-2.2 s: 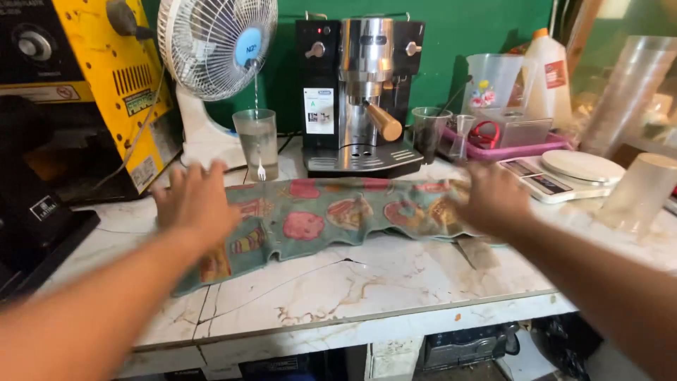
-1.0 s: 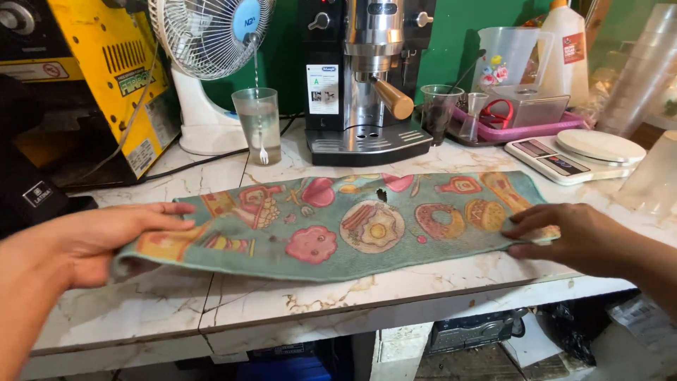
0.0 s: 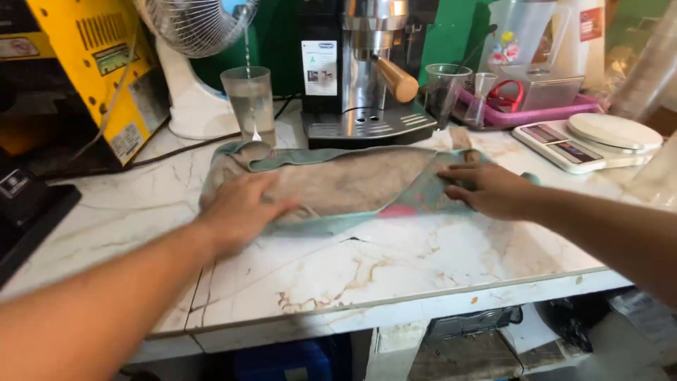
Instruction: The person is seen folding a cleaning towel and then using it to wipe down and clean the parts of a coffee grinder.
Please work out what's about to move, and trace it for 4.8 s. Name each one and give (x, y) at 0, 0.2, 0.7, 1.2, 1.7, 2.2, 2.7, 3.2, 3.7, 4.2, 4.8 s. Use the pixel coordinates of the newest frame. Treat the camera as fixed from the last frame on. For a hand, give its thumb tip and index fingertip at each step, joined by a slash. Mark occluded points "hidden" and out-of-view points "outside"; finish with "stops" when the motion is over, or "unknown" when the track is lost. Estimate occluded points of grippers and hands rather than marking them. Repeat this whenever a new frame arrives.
teal food-print cleaning towel: (349, 185) (357, 194) (347, 192) (396, 176) (382, 242) (373, 240) (375, 240) (356, 252) (362, 255) (374, 255) (365, 243)
left hand: (292, 200)/(268, 165) (264, 239)/(251, 202) (352, 215)/(348, 176) (250, 198)/(256, 176) (300, 220)/(277, 201) (253, 224)/(219, 197) (204, 180)/(226, 193) (164, 227)/(154, 221) (325, 226)/(308, 202) (300, 211)/(292, 185) (262, 230)/(244, 198)
right hand: (452, 199)/(447, 172) (493, 192)/(488, 183) (441, 193)/(423, 167) (517, 157)/(522, 123) (460, 210)/(453, 191) (477, 223)/(470, 193) (484, 219)/(475, 189) (508, 208)/(498, 186) (604, 238)/(599, 229) (474, 197)/(468, 176) (445, 202)/(445, 175)

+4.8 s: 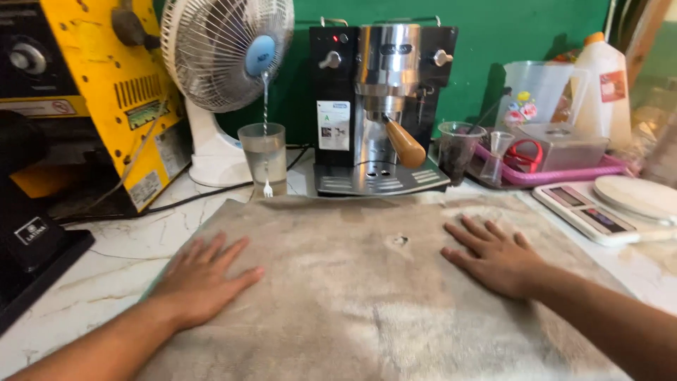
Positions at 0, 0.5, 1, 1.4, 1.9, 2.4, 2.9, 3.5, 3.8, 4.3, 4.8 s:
teal food-print cleaning towel: (365, 291) (363, 301) (364, 304) (361, 309) (376, 318) (358, 232) (348, 259) (350, 255) (354, 268) (356, 238) (349, 254)
left hand: (263, 272)/(249, 238) (242, 282)/(224, 249) (289, 302)/(276, 254) (151, 346)/(143, 310) (86, 343)/(80, 354) (278, 208)/(264, 193) (233, 292)/(202, 252) (239, 242)/(239, 220) (220, 246)/(216, 233) (208, 233)/(193, 217) (300, 258)/(287, 226)
right hand: (450, 253)/(452, 223) (507, 264)/(511, 234) (460, 287)/(467, 248) (583, 298)/(597, 265) (625, 325)/(621, 306) (447, 215)/(457, 191) (508, 281)/(491, 255) (480, 241)/(468, 217) (500, 232)/(495, 222) (504, 203)/(507, 192) (450, 247)/(435, 229)

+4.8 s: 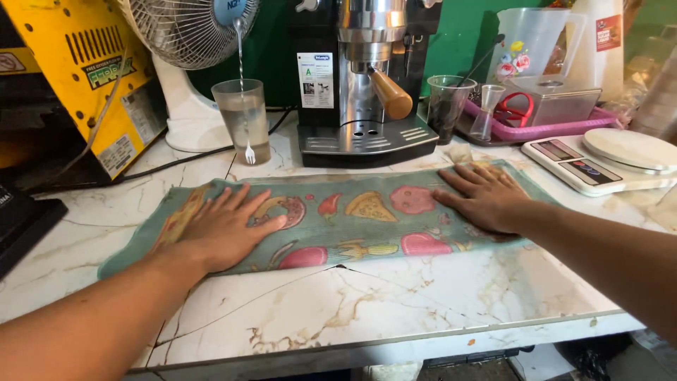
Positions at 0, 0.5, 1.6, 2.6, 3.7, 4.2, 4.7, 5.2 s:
teal food-print cleaning towel: (338, 217) (342, 216) (343, 215) (304, 222) (282, 219) (222, 221) (241, 219) (314, 222)
left hand: (285, 221)/(271, 188) (330, 215)/(313, 181) (358, 217)/(342, 185) (318, 130)/(340, 164) (260, 176)/(251, 141) (146, 188)/(144, 159) (318, 235)/(306, 195) (283, 215)/(263, 189)
right hand: (446, 207)/(430, 190) (390, 204)/(382, 183) (392, 203)/(393, 185) (340, 173)/(391, 104) (379, 230)/(374, 220) (331, 266)/(325, 242) (332, 237)/(331, 203) (381, 202)/(394, 200)

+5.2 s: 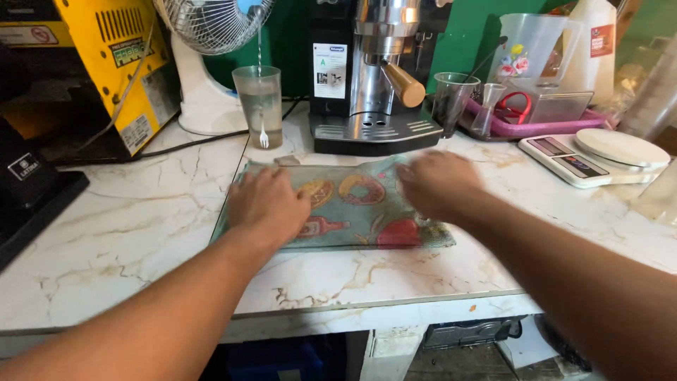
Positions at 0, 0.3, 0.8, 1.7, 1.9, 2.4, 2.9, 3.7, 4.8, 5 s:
teal food-print cleaning towel: (333, 206) (330, 212) (325, 211) (293, 218) (276, 205) (275, 207) (291, 227) (306, 241) (233, 238) (218, 242)
left hand: (307, 198)/(286, 176) (303, 197)/(289, 176) (327, 214)/(316, 185) (274, 146)/(296, 166) (267, 189)/(266, 173) (256, 188)/(248, 165) (291, 232)/(292, 194) (292, 247)/(304, 216) (206, 250)/(199, 221) (145, 250)/(141, 233)
right hand: (395, 188)/(403, 188) (363, 187)/(371, 173) (343, 211)/(348, 184) (281, 163)/(280, 174) (285, 209)/(289, 187) (280, 217)/(291, 197) (301, 247)/(294, 216) (298, 256)/(297, 220) (222, 248)/(225, 219) (169, 268)/(187, 233)

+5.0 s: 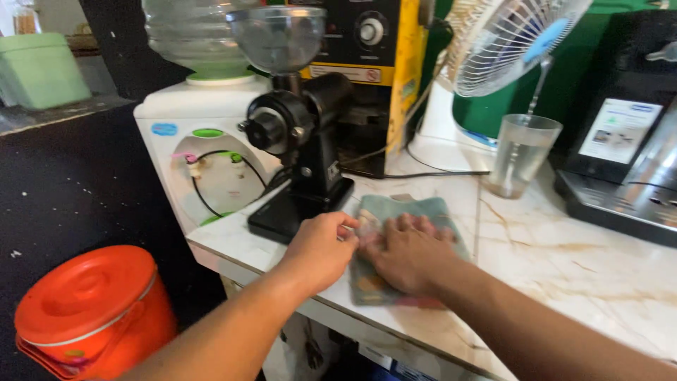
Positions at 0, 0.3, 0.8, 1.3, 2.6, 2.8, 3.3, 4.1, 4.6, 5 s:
teal food-print cleaning towel: (407, 249) (367, 219) (318, 153) (301, 176) (303, 144) (307, 145) (304, 150) (296, 147) (271, 156) (265, 138)
left hand: (353, 240)/(346, 222) (264, 191)/(232, 172) (275, 192)/(227, 159) (283, 214)/(242, 172) (278, 211)/(239, 172) (277, 210)/(241, 172) (276, 213)/(239, 174) (277, 213)/(237, 174) (275, 213)/(240, 172) (272, 214)/(235, 167)
right hand: (368, 261)/(375, 231) (331, 250)/(352, 204) (288, 153)/(301, 154) (294, 167)/(299, 175) (307, 106)/(290, 123) (300, 109)/(289, 124) (310, 113)/(297, 131) (286, 110)/(267, 122) (283, 123)/(270, 121) (283, 102)/(266, 96)

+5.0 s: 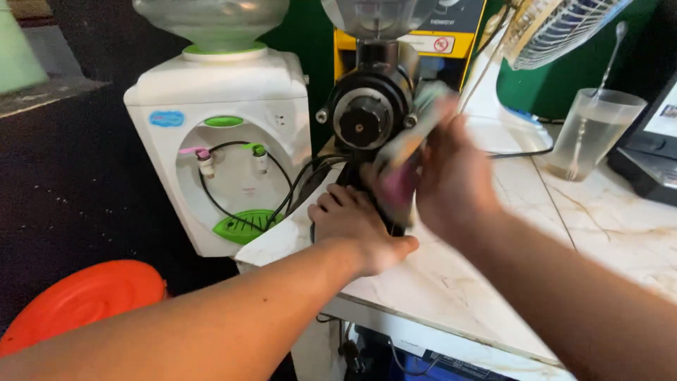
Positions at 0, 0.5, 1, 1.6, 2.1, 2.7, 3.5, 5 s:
teal food-print cleaning towel: (407, 153) (423, 95) (434, 99) (408, 147) (423, 187) (268, 173) (337, 157) (366, 218)
left hand: (416, 250)/(354, 187) (415, 250)/(353, 192) (417, 252)/(355, 194) (415, 248)/(354, 192) (430, 246)/(361, 176) (269, 122)/(291, 135) (357, 104)/(380, 139) (382, 268)/(368, 227)
right hand: (451, 111)/(410, 104) (424, 67)/(410, 39) (413, 79)/(407, 69) (427, 99)/(382, 107) (473, 158)/(441, 152) (445, 145)/(422, 147) (427, 87)/(404, 100) (431, 177)/(405, 176)

